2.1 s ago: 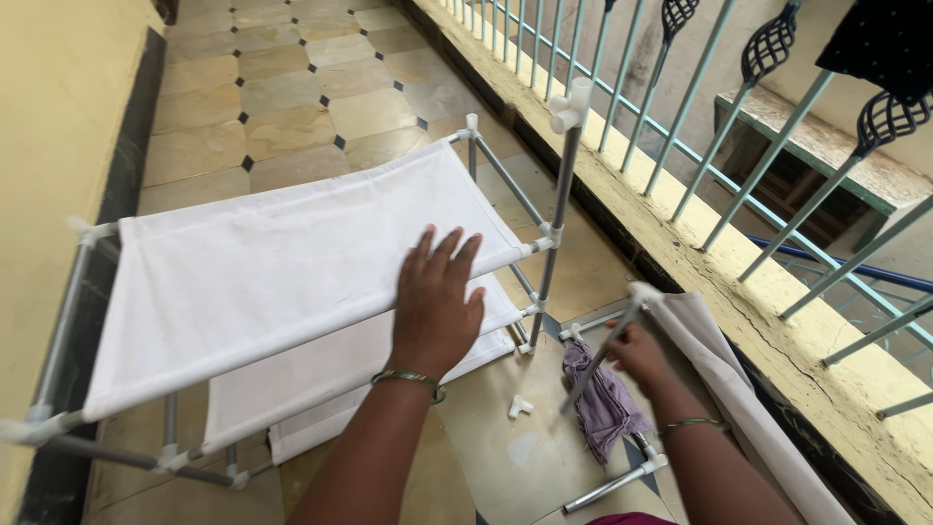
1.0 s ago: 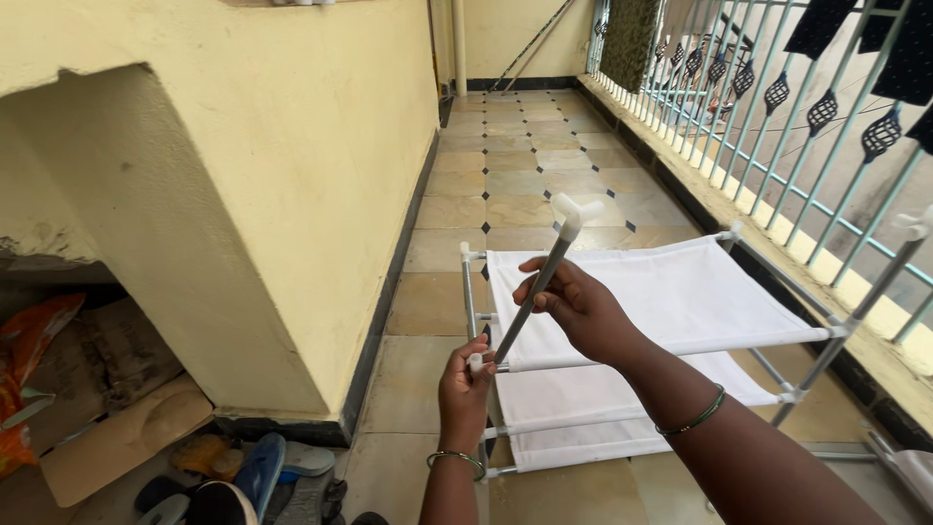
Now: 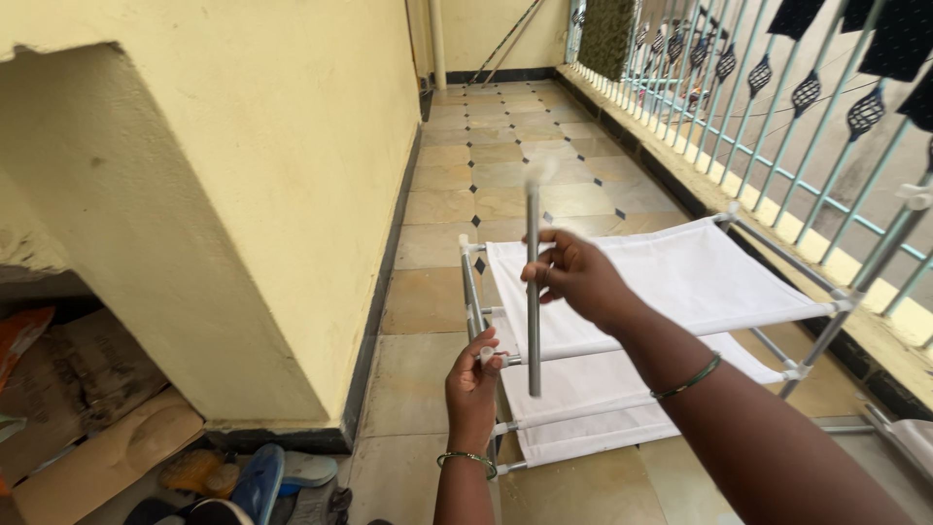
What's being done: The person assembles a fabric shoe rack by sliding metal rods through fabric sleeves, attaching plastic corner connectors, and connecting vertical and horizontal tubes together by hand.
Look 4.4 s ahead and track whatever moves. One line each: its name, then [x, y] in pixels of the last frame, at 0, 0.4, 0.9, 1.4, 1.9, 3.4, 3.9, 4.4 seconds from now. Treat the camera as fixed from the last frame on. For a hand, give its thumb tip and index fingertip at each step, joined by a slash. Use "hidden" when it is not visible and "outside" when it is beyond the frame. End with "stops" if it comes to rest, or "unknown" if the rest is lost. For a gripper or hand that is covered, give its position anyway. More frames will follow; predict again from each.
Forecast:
short metal rod with white connector: [534, 284] [567, 325] [703, 316] [757, 322] [832, 453] [872, 362] hidden hidden
H-shaped frame of joined metal rods: [902, 481] [902, 481] [902, 481] [902, 481] [902, 481] outside outside outside
left hand: [501, 354]/[496, 337] [528, 354]/[508, 330] [692, 381]/[677, 344] [739, 361]/[733, 336] [777, 498]/[781, 476] [748, 492]/[747, 461] [800, 480]/[802, 452] [917, 422]/[922, 422]
right hand: [526, 265]/[525, 244] [567, 297]/[561, 282] [695, 326]/[679, 317] [846, 363]/[830, 351] outside outside outside outside

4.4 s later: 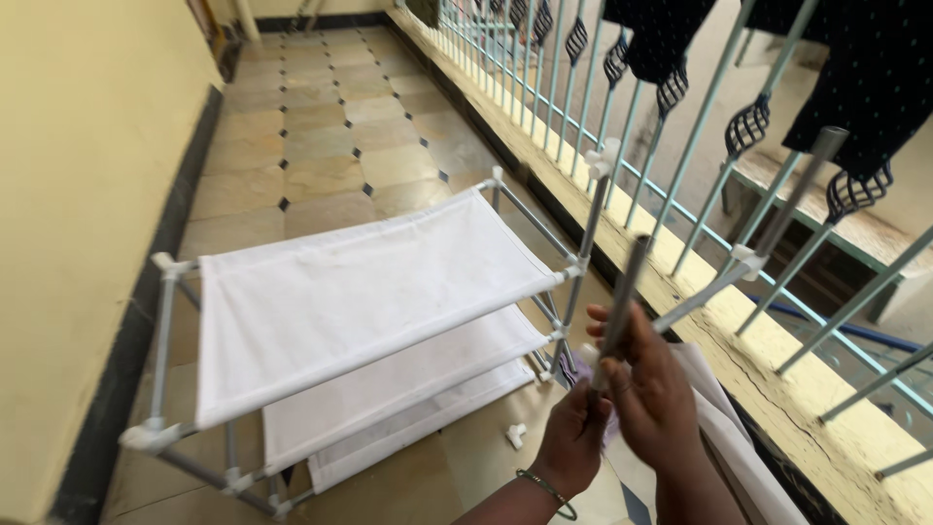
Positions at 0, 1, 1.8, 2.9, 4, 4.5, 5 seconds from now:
H-shaped frame of joined metal rods: [685, 306] [320, 187] [253, 209] [317, 234] [274, 199] [241, 251] [151, 205]
white fabric shoe rack: [379, 328] [379, 328] [375, 345] [341, 367] [274, 392] [226, 414] [196, 419]
left hand: [607, 401]/[615, 396] [56, 403]/[65, 352] [161, 447]/[172, 419] [166, 444]/[173, 421] [154, 443]/[165, 423] [155, 443]/[159, 422] [168, 433]/[174, 412]
right hand: [616, 361]/[627, 303] [178, 414]/[180, 403] [90, 430]/[83, 420] [101, 430]/[118, 411] [82, 405]/[96, 383] [131, 383]/[127, 375] [232, 333]/[222, 320]

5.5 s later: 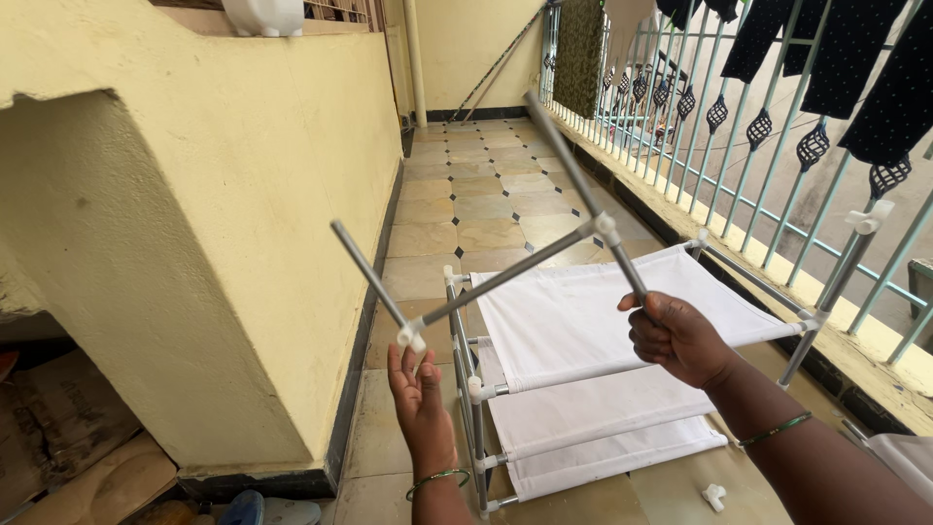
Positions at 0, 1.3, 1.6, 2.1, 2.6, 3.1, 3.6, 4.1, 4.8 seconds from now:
H-shaped frame of joined metal rods: [507, 276] [505, 271] [520, 258] [565, 234] [592, 232] [594, 224] [551, 242] [542, 268] [783, 234]
left hand: [426, 364]/[393, 345] [501, 355]/[480, 340] [518, 356]/[497, 336] [437, 363]/[418, 348] [466, 367]/[465, 351] [493, 382]/[488, 368] [493, 380]/[486, 360] [486, 374]/[471, 350] [415, 388]/[409, 394]
right hand: [655, 295]/[625, 308] [523, 321]/[503, 315] [524, 307]/[506, 292] [552, 286]/[545, 269] [567, 285]/[568, 266] [567, 289]/[568, 263] [570, 295]/[569, 266] [575, 321]/[573, 298] [698, 328]/[706, 300]

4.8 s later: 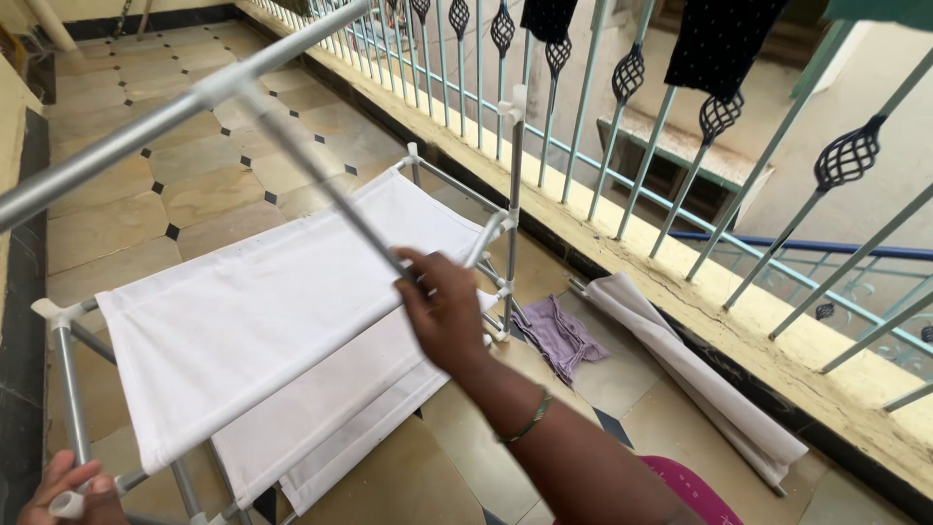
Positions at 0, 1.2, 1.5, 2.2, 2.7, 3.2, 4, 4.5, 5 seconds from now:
H-shaped frame of joined metal rods: [338, 200] [593, 188] [580, 241] [559, 316] stops
white fabric shoe rack: [313, 328] [377, 295] [384, 291] [395, 279] [369, 290] [369, 290] [348, 298] stops
left hand: [94, 468]/[92, 477] [378, 342]/[382, 313] [377, 335]/[385, 313] [380, 330]/[389, 305] [362, 337]/[368, 311] [369, 338]/[372, 315] [516, 239]/[506, 237] [522, 239]/[522, 230] [521, 246]/[525, 237]
right hand: [398, 283]/[395, 250] [596, 253]/[604, 231] [582, 290]/[587, 273] [536, 301]/[548, 272] [520, 259]/[511, 253] [509, 255]/[501, 249] [537, 271]/[532, 272] [536, 237]/[530, 229] [536, 237]/[531, 231]

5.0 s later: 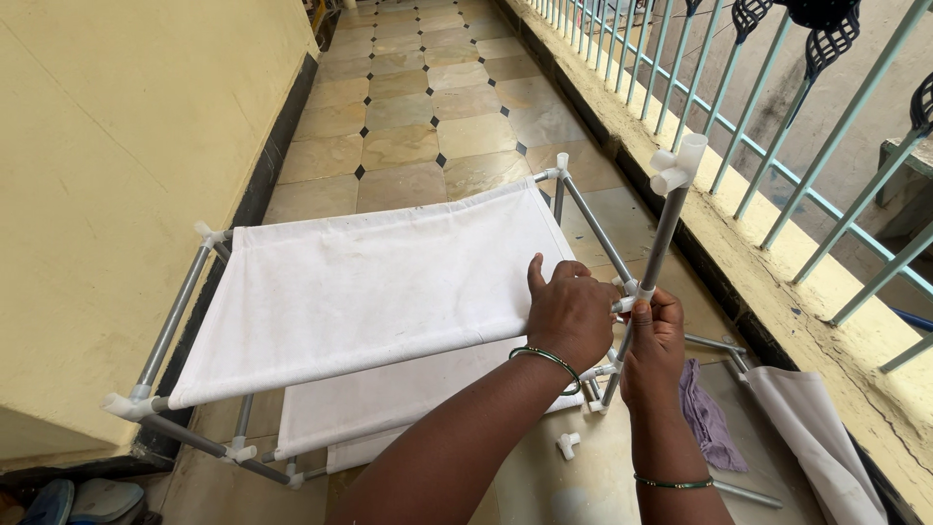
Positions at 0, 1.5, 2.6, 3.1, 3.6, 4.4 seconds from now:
white fabric shoe rack: [386, 314] [427, 307] [398, 314] [414, 308] stops
left hand: [604, 312]/[616, 301] [329, 325]/[311, 292] [163, 431]/[161, 416] [236, 425]/[240, 410] stops
right hand: [640, 301]/[639, 290] [638, 309]/[637, 298] [458, 435]/[453, 421] [274, 434]/[282, 435] [277, 419]/[285, 421] [277, 420]/[272, 428]

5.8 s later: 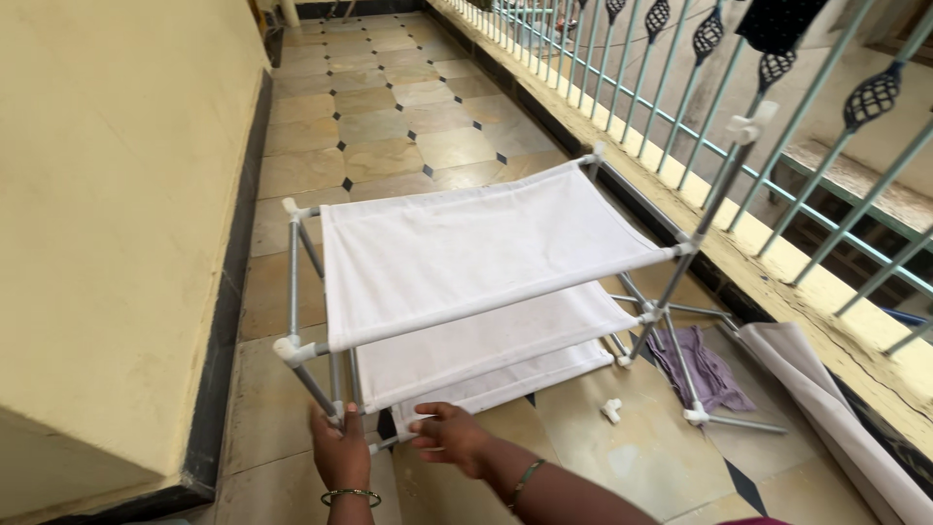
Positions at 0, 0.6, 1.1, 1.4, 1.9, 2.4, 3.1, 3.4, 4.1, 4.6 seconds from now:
white plastic corner connector: [612, 410] [612, 410] [612, 410] [612, 410] [612, 410] [623, 416] [651, 331] [622, 351] [514, 386] [581, 415]
left hand: [353, 404]/[341, 406] [338, 392]/[254, 402] [340, 357]/[288, 327] [345, 357]/[298, 332] [544, 373]/[552, 336] [633, 429]/[638, 412] [667, 336]/[661, 333] [630, 360]/[627, 349] [509, 401]/[507, 387] [594, 424]/[588, 413]
right hand: [418, 421]/[418, 412] [689, 328]/[694, 292] [690, 276]/[701, 229] [693, 279]/[706, 235] [761, 323]/[767, 299] [781, 321]/[785, 305] [686, 332]/[665, 318] [632, 367]/[622, 338] [527, 401]/[519, 370] [599, 420]/[586, 403]

